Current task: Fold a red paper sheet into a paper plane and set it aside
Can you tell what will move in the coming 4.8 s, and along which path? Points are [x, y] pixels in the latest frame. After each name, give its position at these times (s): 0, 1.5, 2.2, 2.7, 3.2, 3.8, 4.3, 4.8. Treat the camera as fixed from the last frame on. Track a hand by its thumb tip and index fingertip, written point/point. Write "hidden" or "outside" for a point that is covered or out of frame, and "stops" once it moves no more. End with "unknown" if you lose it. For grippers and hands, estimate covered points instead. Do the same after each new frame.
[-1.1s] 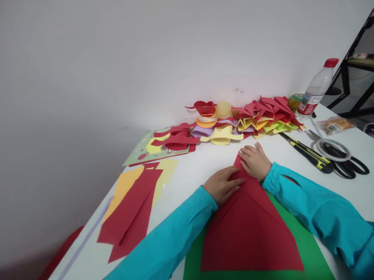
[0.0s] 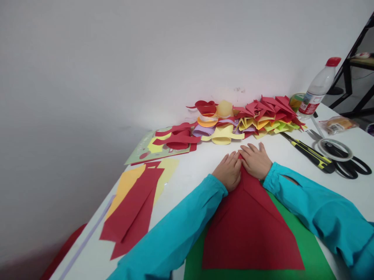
left hand: [240, 173]/[242, 160] [240, 174]/[241, 164] [227, 193]/[233, 183] [219, 217]/[226, 204] [211, 241]/[217, 227] [203, 267]/[211, 252] [205, 241]/[212, 235] [241, 177]/[240, 164]

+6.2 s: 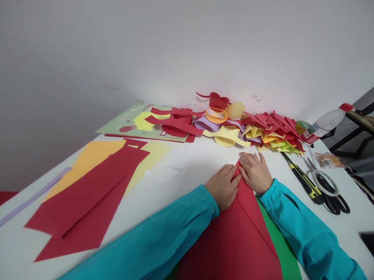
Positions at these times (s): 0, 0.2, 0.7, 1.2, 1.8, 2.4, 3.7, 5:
left hand: [238, 188]/[241, 175] [238, 188]/[242, 175] [238, 189]/[241, 173] [239, 184]/[240, 171] [238, 184]/[241, 172] [238, 185]/[241, 172] [209, 215]/[222, 203] [210, 220]/[223, 212]

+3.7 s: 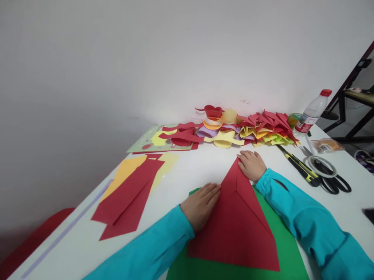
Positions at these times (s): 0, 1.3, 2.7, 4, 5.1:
left hand: [213, 204]/[224, 193] [210, 203]/[222, 198] [233, 190]/[239, 186] [239, 169]/[241, 162] [238, 167]/[242, 161]
right hand: [239, 162]/[237, 156] [239, 163]/[237, 156] [244, 179]/[239, 169] [242, 181]/[237, 172] [254, 220]/[246, 213]

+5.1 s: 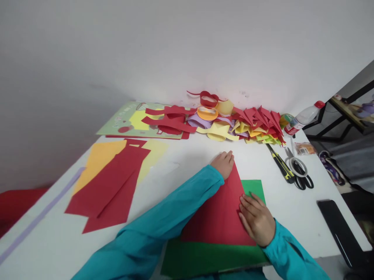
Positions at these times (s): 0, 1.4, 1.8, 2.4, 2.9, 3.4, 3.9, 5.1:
left hand: [229, 163]/[233, 157] [228, 175]/[231, 167] [232, 165]/[233, 158] [233, 164]/[233, 157] [231, 170]/[233, 163] [228, 184]/[230, 177] [210, 209]/[216, 199] [221, 173]/[224, 171]
right hand: [241, 213]/[235, 207] [225, 194]/[225, 188] [224, 195]/[225, 191] [224, 197]/[227, 192] [225, 196]/[227, 192] [226, 196]/[225, 188] [226, 198]/[225, 185] [224, 185]/[227, 189]

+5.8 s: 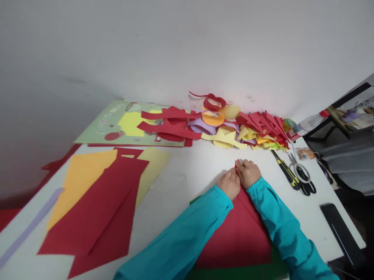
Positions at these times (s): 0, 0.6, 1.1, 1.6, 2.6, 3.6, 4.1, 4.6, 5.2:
red paper sheet: [237, 226] [241, 224] [239, 225] [236, 222] [241, 225] [237, 206] [235, 183] stops
left hand: [235, 178]/[237, 174] [217, 221]/[223, 208] [221, 216]/[222, 214] [236, 170]/[239, 163] [263, 169]/[258, 158] [227, 230]/[234, 220] [223, 196]/[223, 193] [222, 194]/[221, 186] [223, 196]/[223, 187]
right hand: [238, 168]/[236, 162] [237, 169]/[236, 162] [238, 170]/[239, 160] [240, 170]/[239, 167] [247, 191]/[249, 178] [250, 220]/[241, 216] [246, 190]/[245, 193] [245, 185]/[249, 176] [246, 189]/[245, 178]

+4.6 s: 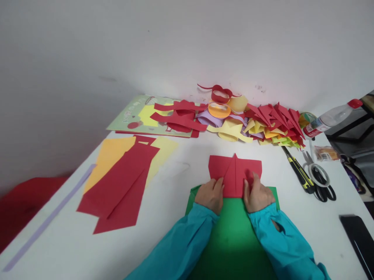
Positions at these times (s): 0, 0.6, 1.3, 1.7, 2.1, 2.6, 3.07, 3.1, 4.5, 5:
left hand: [222, 186]/[222, 178] [222, 188]/[224, 180] [222, 189]/[231, 181] [223, 188]/[231, 182] [210, 195]/[218, 188] [238, 217]/[236, 199] [238, 219]/[233, 198] [238, 219]/[233, 198] [243, 227]/[237, 198] [241, 224]/[237, 197]
right hand: [247, 181]/[252, 172] [247, 185]/[248, 174] [247, 189]/[243, 175] [238, 187]/[243, 175] [237, 187]/[243, 175] [238, 187]/[243, 175] [237, 187]/[243, 175] [237, 187]/[243, 175] [236, 188]/[243, 175] [251, 192]/[256, 176]

